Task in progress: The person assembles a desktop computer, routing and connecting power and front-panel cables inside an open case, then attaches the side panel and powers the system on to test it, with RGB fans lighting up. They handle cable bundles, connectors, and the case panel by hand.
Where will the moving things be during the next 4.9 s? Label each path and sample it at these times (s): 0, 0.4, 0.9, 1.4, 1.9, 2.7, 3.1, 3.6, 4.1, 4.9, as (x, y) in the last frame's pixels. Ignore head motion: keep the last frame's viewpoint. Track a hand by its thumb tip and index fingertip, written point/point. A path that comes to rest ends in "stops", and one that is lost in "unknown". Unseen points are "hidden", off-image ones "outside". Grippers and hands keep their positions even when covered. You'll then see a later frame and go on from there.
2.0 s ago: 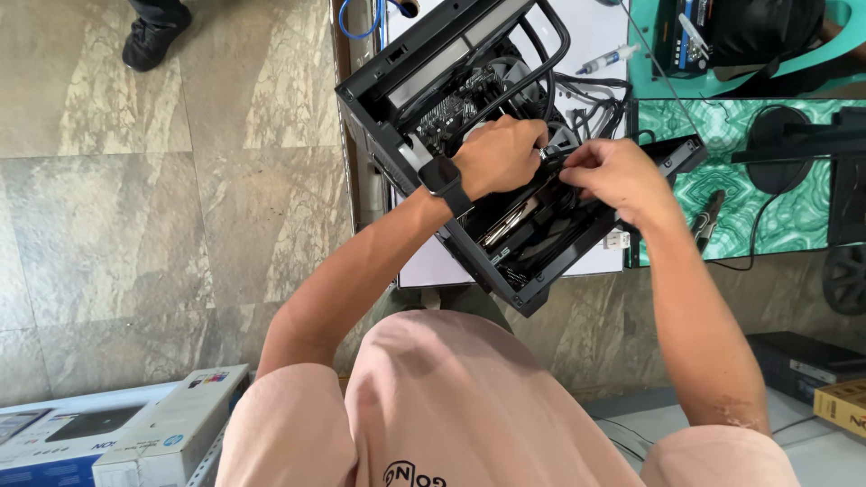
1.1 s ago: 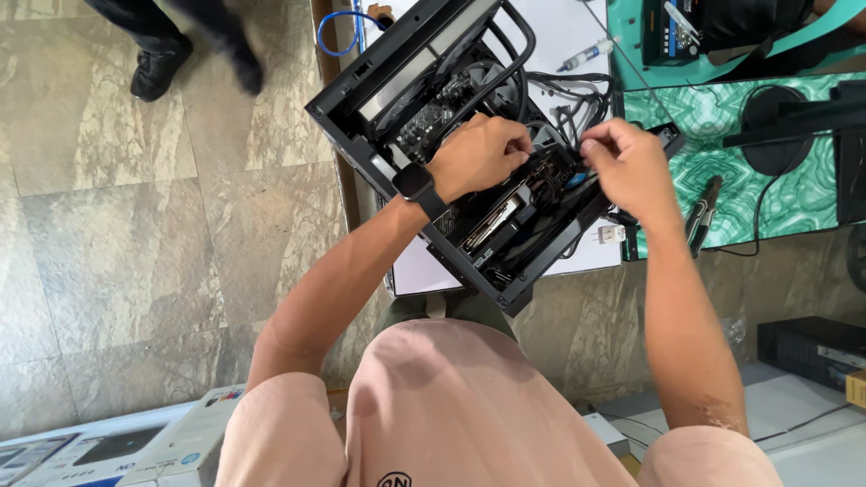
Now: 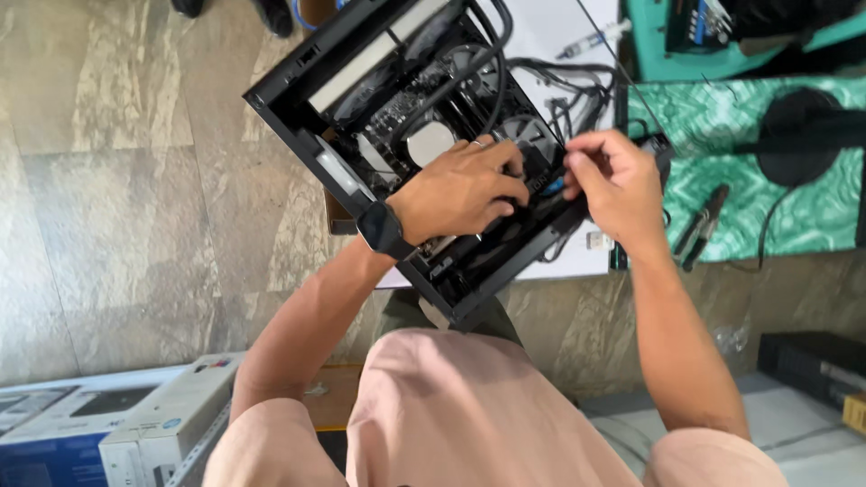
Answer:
left hand: (506, 216)/(521, 204) (496, 102)/(507, 95) (496, 125)/(510, 110) (497, 141)/(515, 123) (506, 140)/(526, 126) (512, 133)/(537, 96) (508, 141)/(529, 117) (505, 143)/(524, 123) (506, 196)/(526, 174) (535, 199)/(531, 177)
right hand: (574, 154)/(569, 148) (542, 171)/(531, 161) (546, 157)/(540, 150) (531, 236)/(521, 234) (458, 299)/(480, 270) (511, 228)/(481, 220) (555, 188)/(551, 178) (529, 212)/(562, 158) (550, 195)/(540, 135) (557, 167)/(558, 153)

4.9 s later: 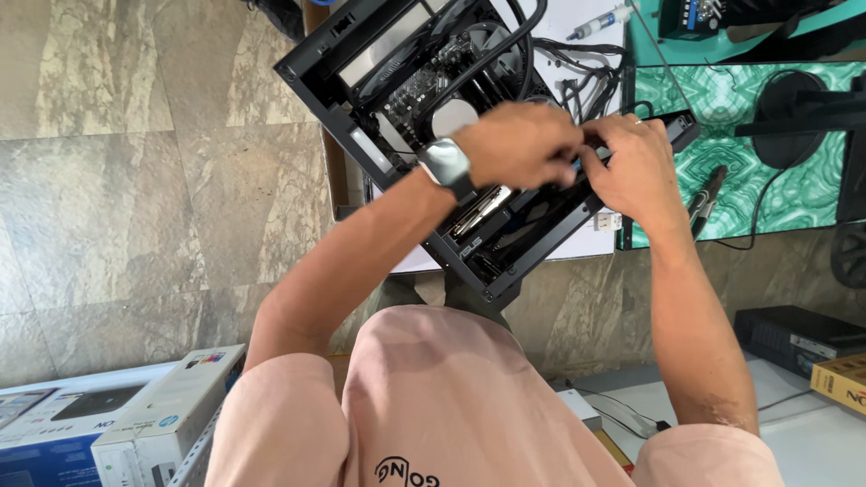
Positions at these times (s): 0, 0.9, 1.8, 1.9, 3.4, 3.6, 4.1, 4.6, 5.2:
black computer case: (474, 129) (474, 129) (474, 129) (474, 129) (482, 101) (481, 102) (489, 97) (480, 101) (478, 105)
left hand: (563, 182)/(558, 161) (531, 155)/(539, 149) (530, 147)/(519, 132) (519, 117)/(507, 107) (444, 95)/(454, 72) (483, 79)/(491, 58) (382, 21)/outside (365, 22)/(374, 7) (367, 22)/(374, 9)
right hand: (582, 150)/(583, 137) (559, 182)/(558, 161) (545, 170)/(549, 162) (552, 162)/(556, 146) (599, 6)/outside (598, 10)/outside outside outside (568, 87)/(516, 87)

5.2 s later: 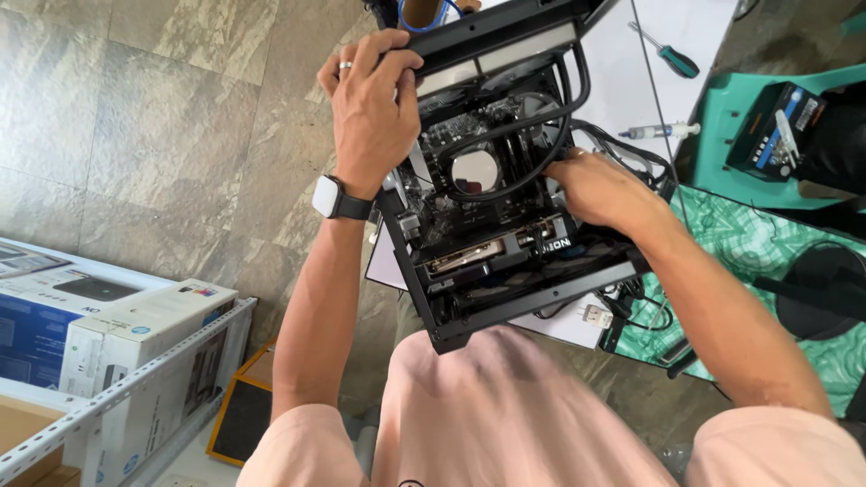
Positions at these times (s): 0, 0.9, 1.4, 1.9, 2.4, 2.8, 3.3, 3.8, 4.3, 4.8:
black computer case: (494, 173) (492, 171) (491, 172) (490, 167) (491, 167) (492, 168) (492, 168) (484, 171) (480, 171) (482, 149)
left hand: (407, 75)/(417, 66) (377, 82)/(403, 61) (383, 72)/(401, 64) (386, 69)/(402, 63) (390, 67)/(404, 63) (390, 65)/(405, 62) (392, 69)/(403, 63) (360, 83)/(320, 35) (359, 112)/(295, 50) (371, 78)/(326, 8)
right hand: (581, 188)/(536, 170) (573, 203)/(538, 176) (573, 191)/(540, 173) (566, 191)/(539, 173) (565, 190)/(539, 172) (563, 187)/(539, 170) (562, 189)/(538, 171) (631, 171)/(620, 157) (631, 187)/(627, 153) (636, 157)/(635, 133)

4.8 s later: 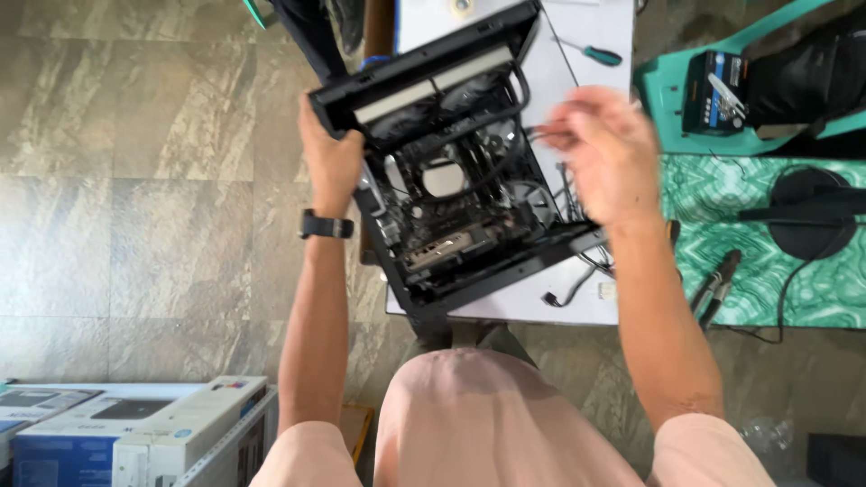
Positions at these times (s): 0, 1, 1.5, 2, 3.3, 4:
black computer case: (460, 169) (463, 165) (496, 214) (516, 239) (475, 191) (484, 158)
left hand: (350, 131)/(302, 87) (532, 297)/(524, 243) (533, 339)/(563, 307) (517, 349)/(539, 333) (342, 194)/(352, 170) (336, 135)/(359, 112)
right hand: (583, 122)/(575, 104) (460, 32)/(438, 37) (530, 92)/(493, 99) (569, 210)/(548, 210) (471, 232)/(444, 226) (444, 206)/(423, 205)

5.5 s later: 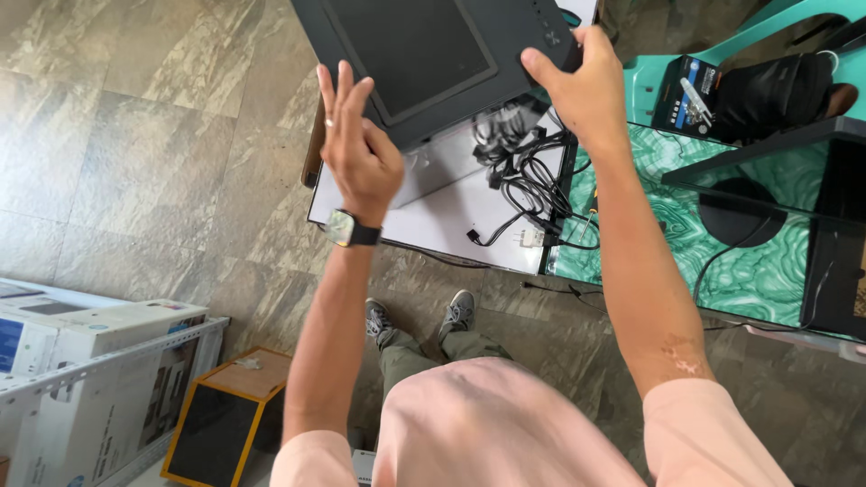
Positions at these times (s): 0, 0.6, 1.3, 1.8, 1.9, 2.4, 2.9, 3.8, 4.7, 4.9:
black computer case: (433, 68) (406, 67) (391, 37) (409, 49) (414, 57) (466, 70) (473, 59) (464, 77) stops
black power supply cable bundle: (517, 160) (517, 160) (517, 160) (517, 160) (517, 160) (517, 160) (517, 160) (487, 162) (486, 149) (484, 147)
left hand: (353, 122)/(364, 81) (259, 65)/(266, 44) (464, 139)/(448, 100) (431, 162)/(435, 132) (423, 164)/(428, 137) (380, 145)/(382, 100) (351, 100)/(317, 21) (442, 201)/(441, 190) (414, 162)/(408, 146) (416, 163)/(407, 150)
right hand: (529, 56)/(563, 43) (478, 126)/(489, 121) (528, 35)/outside (521, 43)/(493, 13) (526, 61)/(496, 28) (583, 30)/outside (577, 61)/(596, 11) (552, 141)/(537, 151) (548, 153)/(544, 152) (547, 153)/(542, 155)

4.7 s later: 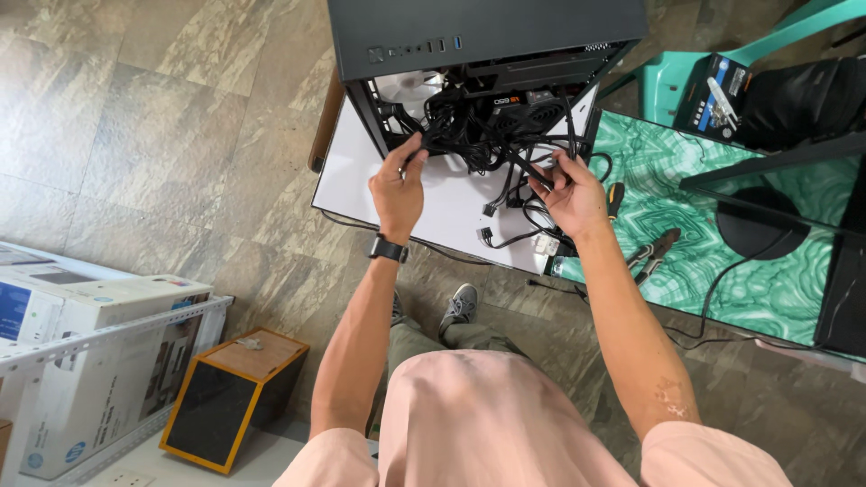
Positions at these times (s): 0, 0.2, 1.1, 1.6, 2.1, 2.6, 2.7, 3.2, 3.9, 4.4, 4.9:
black power supply cable bundle: (498, 142) (496, 140) (509, 162) (515, 168) (507, 180) (485, 183) (487, 181) (476, 190) (489, 191) stops
coiled black cord with white plug: (555, 237) (555, 237) (555, 237) (570, 224) (569, 230) (575, 231) (573, 231) (591, 239) (595, 243) (664, 243) (647, 218)
left hand: (423, 152)/(417, 135) (425, 153)/(417, 139) (434, 181)/(440, 173) (519, 225)/(531, 191) (480, 219)/(477, 206) (441, 236)/(439, 225) (457, 223)/(455, 205) (543, 248)/(582, 220) (545, 250)/(547, 235) (598, 300)/(608, 294) (445, 193)/(452, 182)
right hand: (563, 150)/(559, 149) (562, 149)/(556, 151) (600, 153)/(590, 150) (536, 242)/(548, 215) (529, 253)/(538, 227) (532, 239)/(572, 216) (533, 247)/(567, 220) (536, 267)/(560, 238) (575, 227)/(582, 227) (676, 230)/(671, 225) (667, 224)/(720, 215)

